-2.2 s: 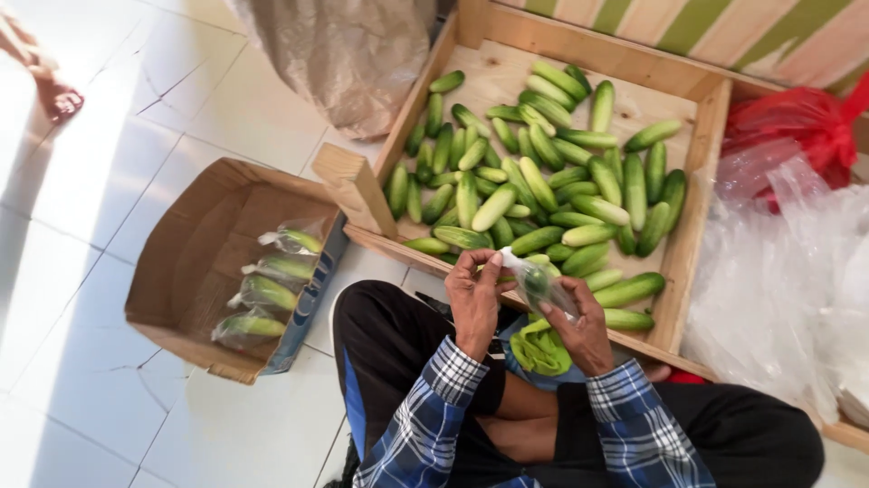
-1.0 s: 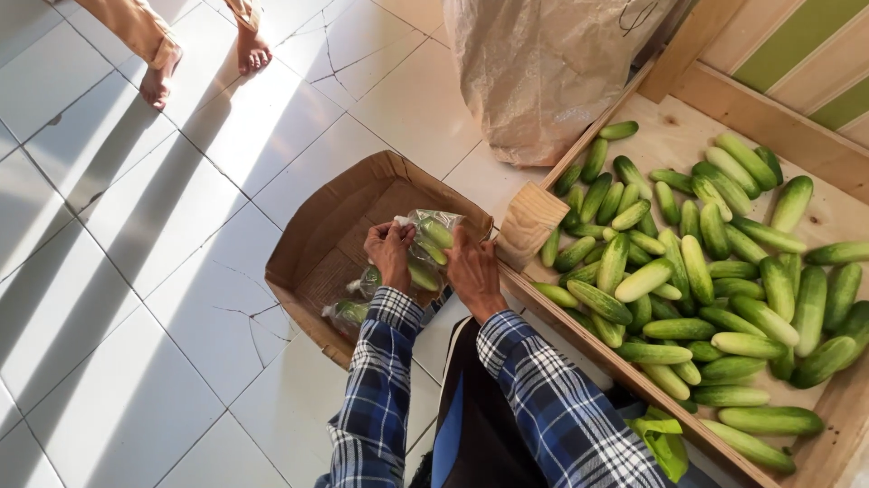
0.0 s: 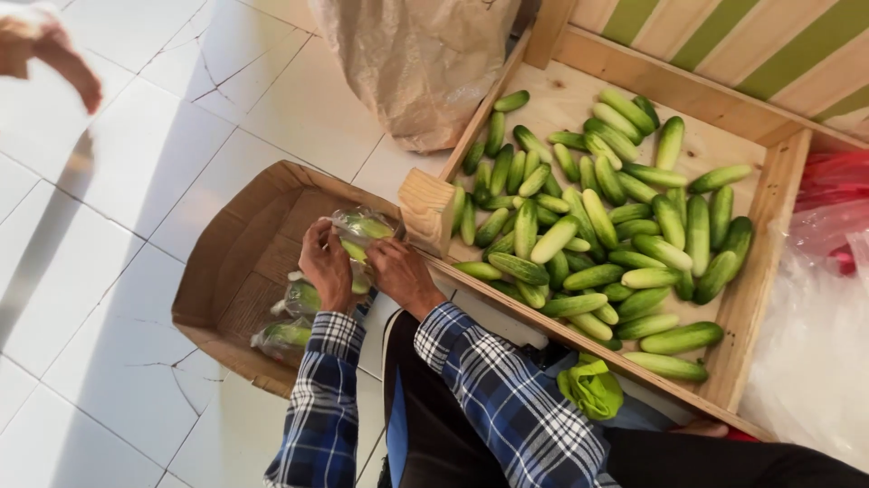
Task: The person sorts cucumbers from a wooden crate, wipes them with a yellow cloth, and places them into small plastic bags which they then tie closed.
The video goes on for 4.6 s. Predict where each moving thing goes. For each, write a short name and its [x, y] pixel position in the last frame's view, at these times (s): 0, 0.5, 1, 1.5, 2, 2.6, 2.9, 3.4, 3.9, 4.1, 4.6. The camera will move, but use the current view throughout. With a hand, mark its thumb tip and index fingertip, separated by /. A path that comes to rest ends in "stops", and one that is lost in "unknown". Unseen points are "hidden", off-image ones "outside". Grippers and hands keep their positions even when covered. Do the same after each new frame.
yellow-green cloth: [591, 388] [591, 388] [591, 388] [591, 388] [591, 388] [591, 388] [583, 387] [570, 376] [717, 360] [717, 362] [677, 358]
green cucumber: [642, 302] [642, 302] [642, 302] [642, 302] [642, 302] [671, 317] [630, 306] [606, 328] [599, 335] [617, 342] [629, 376]
left hand: [331, 234]/[329, 223] [460, 273]/[459, 271] [615, 317]/[621, 308] [619, 309]/[636, 283] [616, 303]/[629, 283] [665, 335]/[665, 309] [630, 322]/[628, 304] [591, 335]/[605, 305] [588, 321]/[603, 305] [606, 324]/[615, 304] [625, 352]/[639, 341]
right hand: [366, 257]/[368, 254] [459, 307]/[458, 305] [625, 331]/[618, 322] [644, 327]/[639, 293] [638, 311]/[638, 290] [682, 318]/[682, 314] [612, 376]/[621, 383] [581, 397]/[585, 373] [729, 366]/[742, 354] [712, 374]/[738, 364] [706, 376]/[707, 360]

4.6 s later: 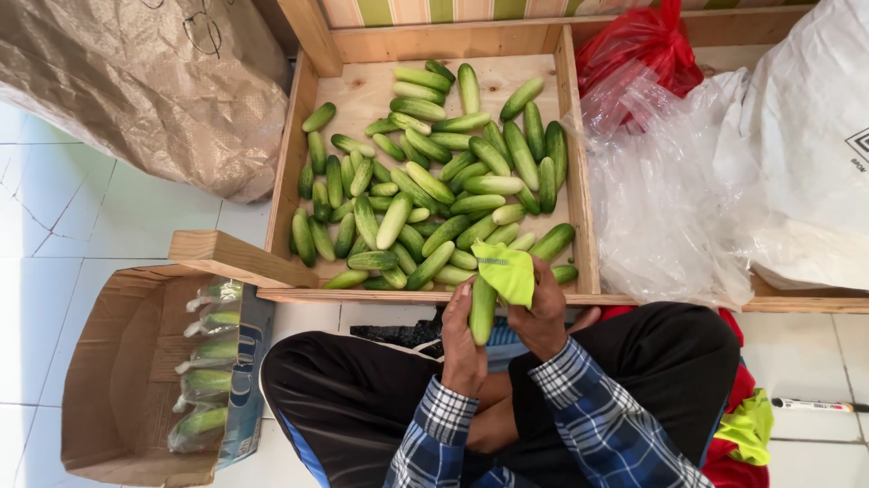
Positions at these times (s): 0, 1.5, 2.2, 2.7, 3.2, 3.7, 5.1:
yellow-green cloth: [505, 272] [473, 330] [501, 293] [499, 294] [508, 286] [514, 280] [504, 336]
green cucumber: [482, 306] [476, 287] [486, 316] [482, 316] [492, 317] [491, 293] [498, 276]
left hand: [466, 288]/[479, 273] [463, 284]/[472, 269] [472, 285]/[482, 273] [466, 277]/[481, 276] [488, 286]/[495, 278] [483, 280]/[484, 274] [501, 269]/[501, 264]
right hand: [511, 278]/[504, 265] [467, 340]/[471, 313] [489, 298]/[504, 266] [489, 299]/[502, 269] [495, 289]/[512, 258] [508, 284]/[511, 267] [534, 299]/[528, 294]

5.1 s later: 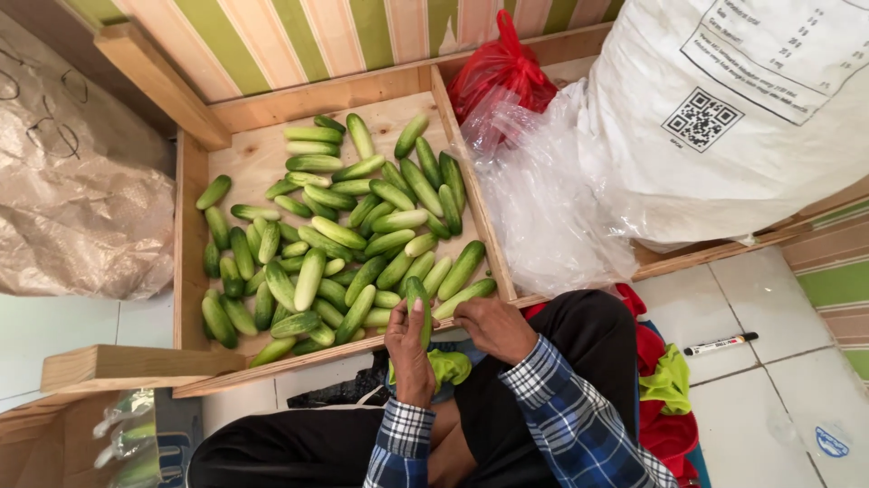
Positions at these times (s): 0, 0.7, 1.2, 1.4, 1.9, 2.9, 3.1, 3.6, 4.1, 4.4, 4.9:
green cucumber: [418, 309] [524, 244] [568, 229] [562, 224] [482, 229] [455, 301] [470, 295] [456, 292] [445, 306] [464, 289] [429, 316]
small clear plastic bag: hidden hidden hidden [596, 210] [504, 209] [414, 290] [406, 301] [367, 284] [380, 286] [388, 296] [383, 289]
left hand: [418, 302]/[419, 296] [528, 228]/[525, 227] [572, 212]/[575, 213] [562, 208]/[568, 206] [475, 215]/[485, 203] [384, 294]/[363, 287] [387, 296]/[384, 296] [398, 307]/[366, 301] [412, 311]/[396, 305] [379, 317]/[369, 312] [389, 323]/[389, 311]
right hand: [459, 320]/[454, 317] [610, 203]/[638, 193] [622, 200]/[621, 198] [626, 196]/[626, 188] [545, 231]/[542, 228] [440, 319]/[440, 299] [430, 304]/[444, 271] [421, 304]/[431, 284] [409, 315]/[415, 296] [423, 298]/[433, 282] [415, 315]/[408, 298]

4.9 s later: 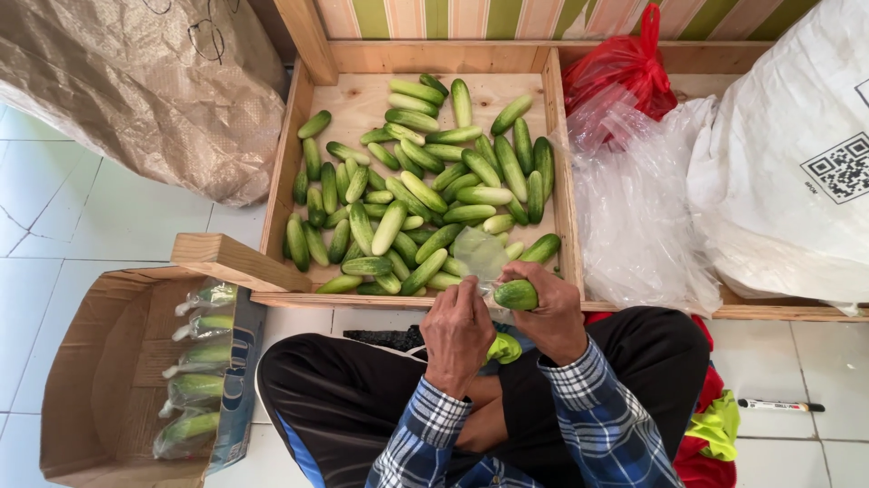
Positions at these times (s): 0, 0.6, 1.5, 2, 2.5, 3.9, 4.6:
green cucumber: [516, 294] [561, 284] [514, 283] [491, 280] [492, 289] [500, 287] [499, 305]
small clear plastic bag: [478, 256] [490, 286] [508, 279] [491, 276] [495, 279] [499, 283] [504, 299]
left hand: [475, 290]/[478, 279] [478, 276]/[476, 271] [482, 261]/[491, 264] [474, 265]/[472, 267] [479, 276]/[479, 258] [496, 272]/[483, 276] [520, 286]/[515, 283]
right hand: [501, 290]/[501, 271] [555, 287]/[560, 250] [505, 302]/[506, 273] [514, 275]/[508, 271] [525, 267]/[526, 259] [521, 265]/[523, 261] [512, 297]/[515, 268]

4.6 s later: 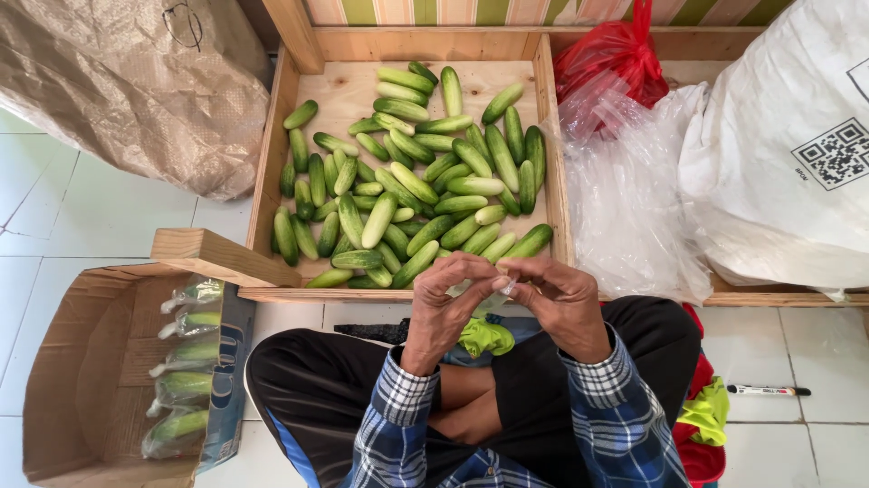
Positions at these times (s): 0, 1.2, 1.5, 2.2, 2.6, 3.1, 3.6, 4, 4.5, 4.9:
green cucumber: [489, 298] hidden hidden [486, 329] [476, 329] [469, 342] [481, 334] [492, 332] [471, 318] [474, 262]
small clear plastic bag: [494, 291] [502, 282] [493, 297] [491, 323] [485, 318] [473, 331] [485, 323] [494, 325] [475, 313] [474, 260]
left hand: [510, 278]/[505, 276] [491, 284]/[503, 277] [487, 291]/[501, 284] [508, 312]/[502, 267] [502, 299]/[515, 296] [506, 296]/[503, 291] [495, 281]/[501, 283] [498, 279]/[505, 286] [502, 279]/[516, 280] [421, 236]/[441, 234]
right hand: [502, 290]/[505, 260] [513, 282]/[524, 259] [506, 287]/[511, 283] [504, 316]/[505, 297] [505, 300]/[511, 287] [512, 295]/[513, 282] [513, 296]/[513, 265] [510, 286]/[507, 265] [495, 281]/[500, 271] [484, 225]/[485, 218]

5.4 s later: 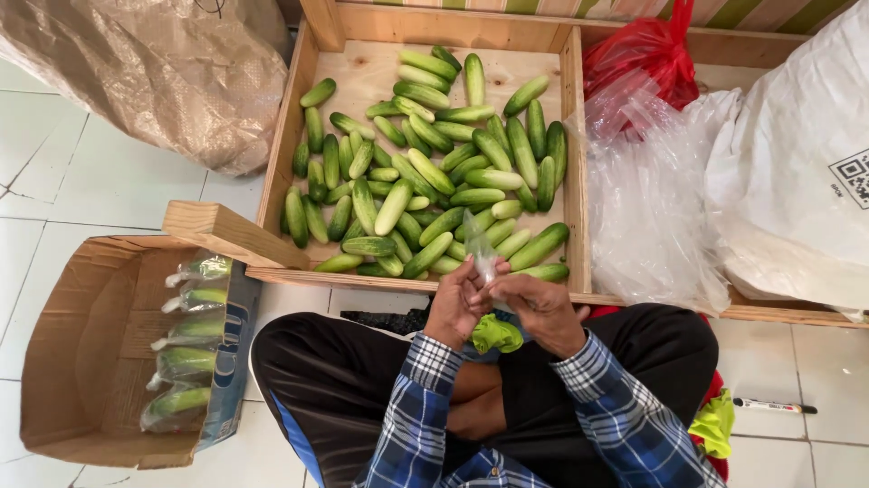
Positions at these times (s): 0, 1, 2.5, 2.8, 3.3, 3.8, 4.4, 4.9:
green cucumber: [479, 247] [497, 247] hidden hidden hidden hidden hidden hidden
small clear plastic bag: [479, 248] [497, 248] [472, 270] [472, 276] [465, 275] [465, 278] [475, 277] [472, 278]
left hand: [472, 253]/[501, 258] [483, 272]/[492, 266] [470, 270]/[475, 264] [470, 277]/[466, 270] [463, 275]/[462, 267] [472, 278]/[468, 269] [473, 278]/[476, 270] [468, 273]/[466, 265]
right hand: [497, 291]/[493, 288] [500, 271]/[496, 273] [480, 259]/[477, 258] [477, 265]/[483, 257] [466, 279]/[465, 266] [467, 280]/[465, 269] [479, 276]/[476, 276] [471, 286]/[469, 281]

